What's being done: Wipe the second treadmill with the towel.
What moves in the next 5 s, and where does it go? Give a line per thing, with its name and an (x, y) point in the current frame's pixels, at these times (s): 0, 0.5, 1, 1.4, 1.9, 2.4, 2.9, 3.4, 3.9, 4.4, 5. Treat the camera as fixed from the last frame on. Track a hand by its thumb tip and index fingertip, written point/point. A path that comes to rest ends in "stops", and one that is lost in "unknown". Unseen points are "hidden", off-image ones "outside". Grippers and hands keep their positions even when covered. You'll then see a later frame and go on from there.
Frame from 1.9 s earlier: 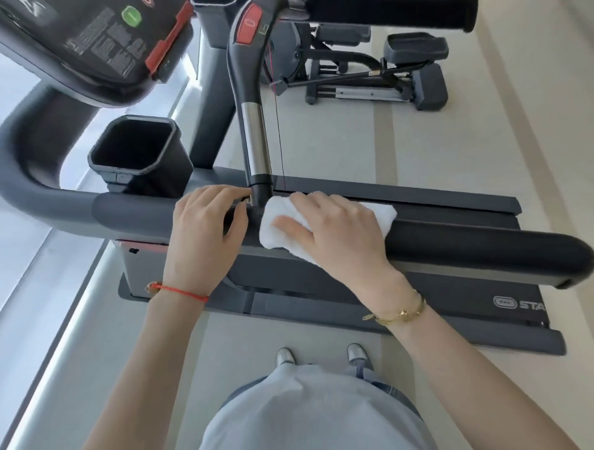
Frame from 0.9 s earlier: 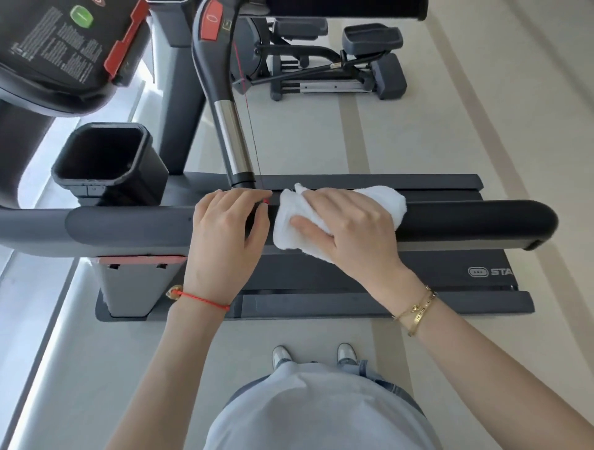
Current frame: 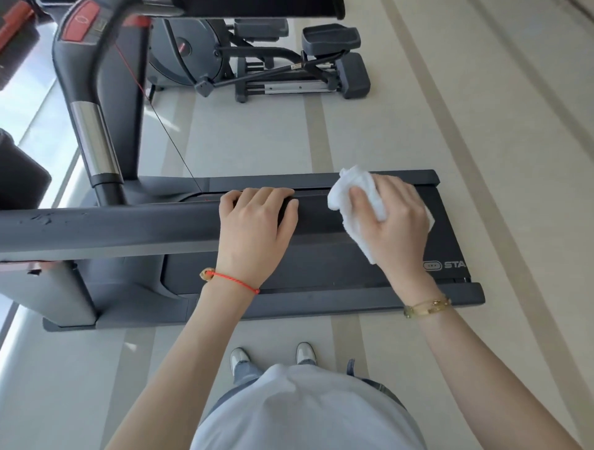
white towel: (367, 209) (393, 208) (377, 202) (389, 214) (396, 208) (347, 210) (273, 212) (187, 211) (73, 219) (33, 223) (32, 221)
left hand: (287, 199)/(288, 197) (283, 193)/(282, 202) (282, 194)/(282, 202) (282, 193)/(281, 203) (281, 192)/(280, 203) (281, 199)/(279, 198) (172, 218)/(178, 199) outside outside outside outside
right hand: (363, 187)/(368, 194) (393, 190)/(386, 191) (369, 181)/(372, 199) (390, 203)/(396, 185) (401, 185)/(385, 191) (323, 199)/(332, 183) (234, 210)/(243, 182) (144, 194)/(177, 188) (22, 219)/(56, 193) outside/(19, 199) outside/(15, 201)

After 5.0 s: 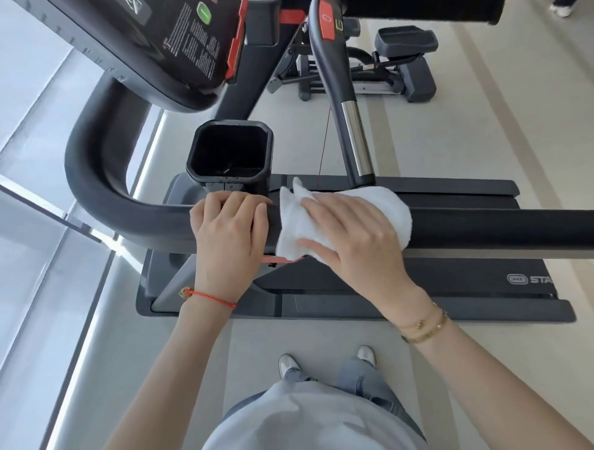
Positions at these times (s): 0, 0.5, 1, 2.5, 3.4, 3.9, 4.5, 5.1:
white towel: (339, 221) (333, 220) (330, 220) (507, 218) outside outside outside (518, 227)
left hand: (250, 204)/(261, 210) (250, 203)/(261, 210) (249, 204)/(261, 208) (442, 207)/(434, 214) outside/(564, 214) (593, 213)/(566, 215) (554, 217)/(534, 216) (455, 222)/(449, 213)
right hand: (306, 225)/(314, 200) (296, 216)/(308, 195) (297, 209)/(312, 197) (487, 194)/(500, 216) outside outside outside/(583, 208) (501, 233)/(484, 196)

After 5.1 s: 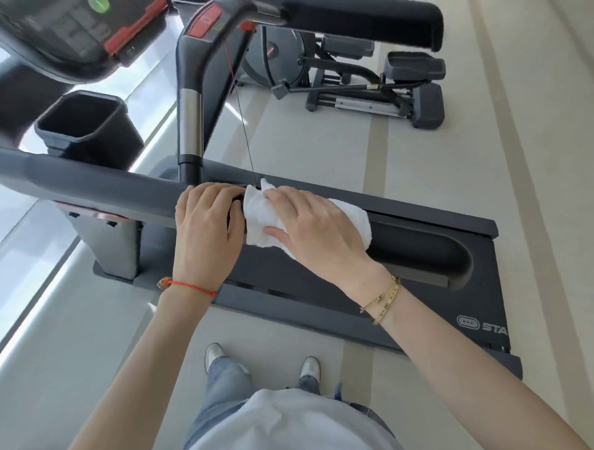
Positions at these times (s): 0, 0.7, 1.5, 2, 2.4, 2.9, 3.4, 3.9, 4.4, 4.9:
white towel: (299, 221) (125, 180) (92, 158) (130, 109) (123, 110) (110, 108) (106, 106) (123, 111) (127, 113) (121, 113)
left hand: (232, 203)/(241, 197) (42, 166)/(61, 159) (8, 124)/(24, 113) (45, 97)/(60, 94) (52, 101)/(67, 96) (60, 102)/(74, 95) (63, 103)/(76, 99) (62, 104)/(71, 82) (64, 104)/(72, 81) (60, 102)/(72, 80)
right hand: (268, 220)/(275, 186) (86, 181)/(104, 152) (64, 133)/(104, 146) (105, 88)/(128, 85) (110, 103)/(114, 87) (103, 101)/(99, 80) (95, 99)/(100, 81) (108, 98)/(122, 79) (111, 101)/(133, 83) (107, 100)/(126, 81)

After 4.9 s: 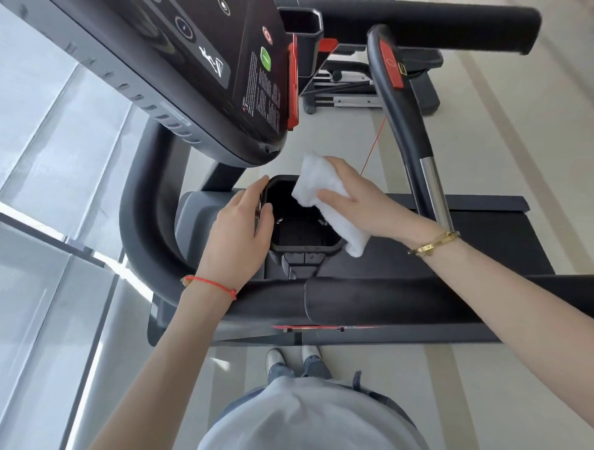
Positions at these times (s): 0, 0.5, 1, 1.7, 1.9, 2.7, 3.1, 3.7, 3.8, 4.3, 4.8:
white towel: (328, 199) (323, 241) (325, 233) (324, 204) (328, 208) (307, 193) (309, 201) (294, 197) (301, 198) (315, 197) (330, 210)
left hand: (266, 204)/(268, 172) (257, 201)/(266, 175) (253, 199)/(262, 177) (268, 208)/(263, 178) (268, 210)/(260, 185) (268, 208)/(265, 197) stops
right hand: (317, 189)/(318, 158) (295, 261)/(295, 235) (301, 256)/(318, 237) (317, 205)/(334, 160) (322, 206)/(336, 166) (297, 200)/(281, 166) (310, 198)/(288, 169) (292, 212)/(280, 171) (296, 205)/(289, 170) (303, 204)/(310, 181) (323, 197)/(324, 159)

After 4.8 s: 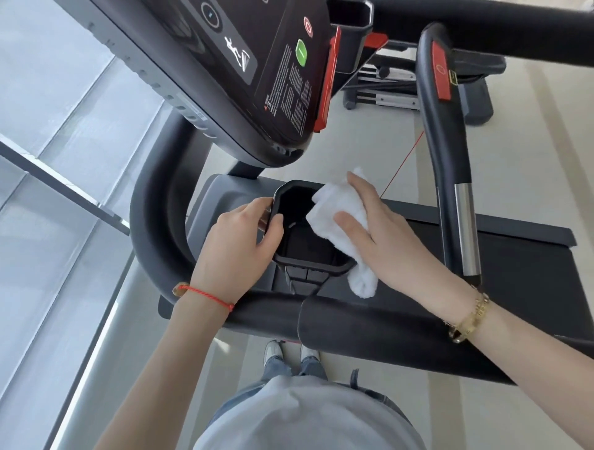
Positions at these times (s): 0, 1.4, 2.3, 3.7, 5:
white towel: (343, 225) (330, 217) (326, 204) (291, 247) (349, 254)
left hand: (279, 213)/(278, 200) (279, 213)/(276, 191) (279, 217)/(276, 182) (278, 190)/(305, 175) (283, 212)/(289, 174)
right hand: (337, 210)/(346, 169) (327, 204)/(327, 173) (311, 200)/(315, 180) (270, 245)/(305, 249) (342, 275)/(353, 222)

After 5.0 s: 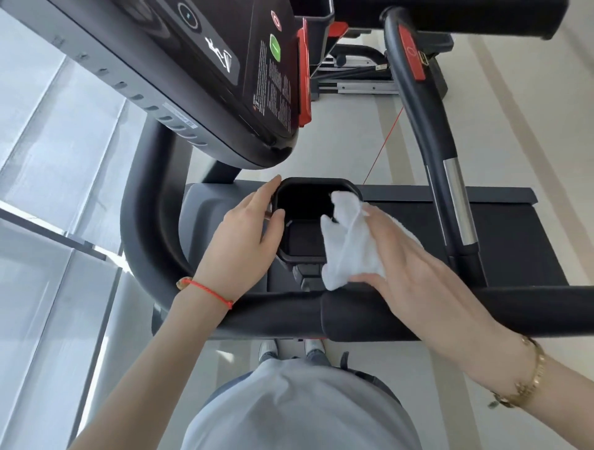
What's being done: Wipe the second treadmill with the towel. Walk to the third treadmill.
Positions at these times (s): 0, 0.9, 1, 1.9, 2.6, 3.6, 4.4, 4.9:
white towel: (358, 241) (321, 194) (330, 196) (329, 194) (326, 186) (343, 217) (455, 448) outside
left hand: (282, 211)/(283, 172) (286, 215)/(274, 175) (285, 214)/(271, 175) (286, 214)/(276, 188) (282, 212)/(274, 186) (272, 227)/(270, 198) (376, 378)/(399, 351) outside
right hand: (355, 263)/(355, 210) (318, 190)/(315, 148) (323, 202)/(327, 150) (324, 198)/(321, 167) (316, 181)/(332, 174) (345, 225)/(341, 171) outside/(494, 404) outside

